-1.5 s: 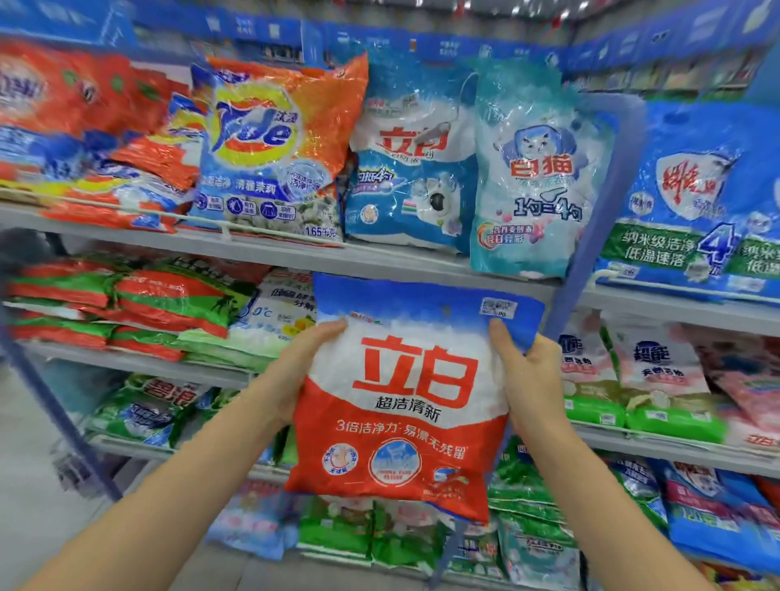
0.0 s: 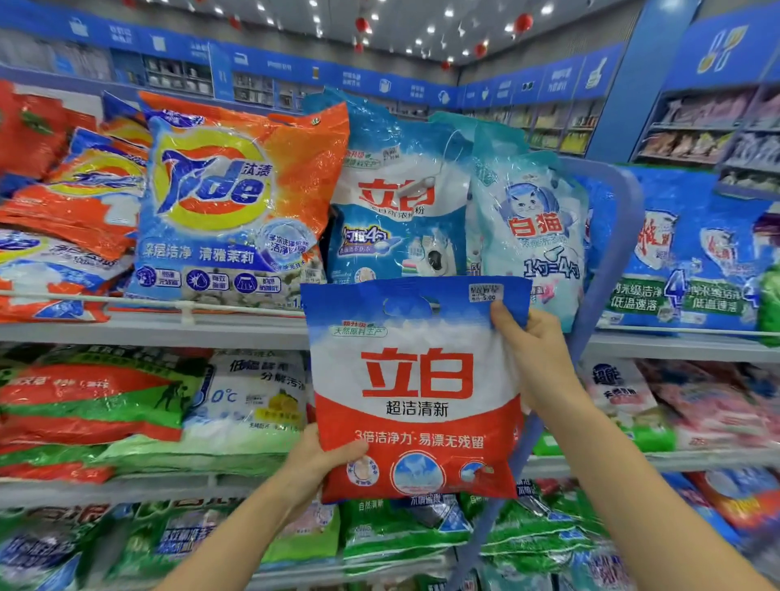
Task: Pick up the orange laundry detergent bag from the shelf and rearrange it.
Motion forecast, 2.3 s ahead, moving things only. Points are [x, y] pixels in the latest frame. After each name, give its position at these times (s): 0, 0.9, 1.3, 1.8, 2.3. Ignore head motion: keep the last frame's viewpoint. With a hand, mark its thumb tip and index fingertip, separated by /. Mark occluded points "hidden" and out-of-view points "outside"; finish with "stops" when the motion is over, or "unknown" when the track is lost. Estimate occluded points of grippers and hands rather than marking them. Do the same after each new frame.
red, white and blue Liby detergent bag: [417, 388] [355, 399] [367, 405] stops
left hand: [379, 461]/[366, 421] [320, 413]/[325, 419] [323, 396]/[320, 389] [356, 396]/[336, 402] [355, 444]/[332, 435]
right hand: [491, 300]/[469, 307] [406, 402]/[401, 406] [404, 420]/[412, 397] [386, 426]/[391, 427] [383, 451]/[396, 455]

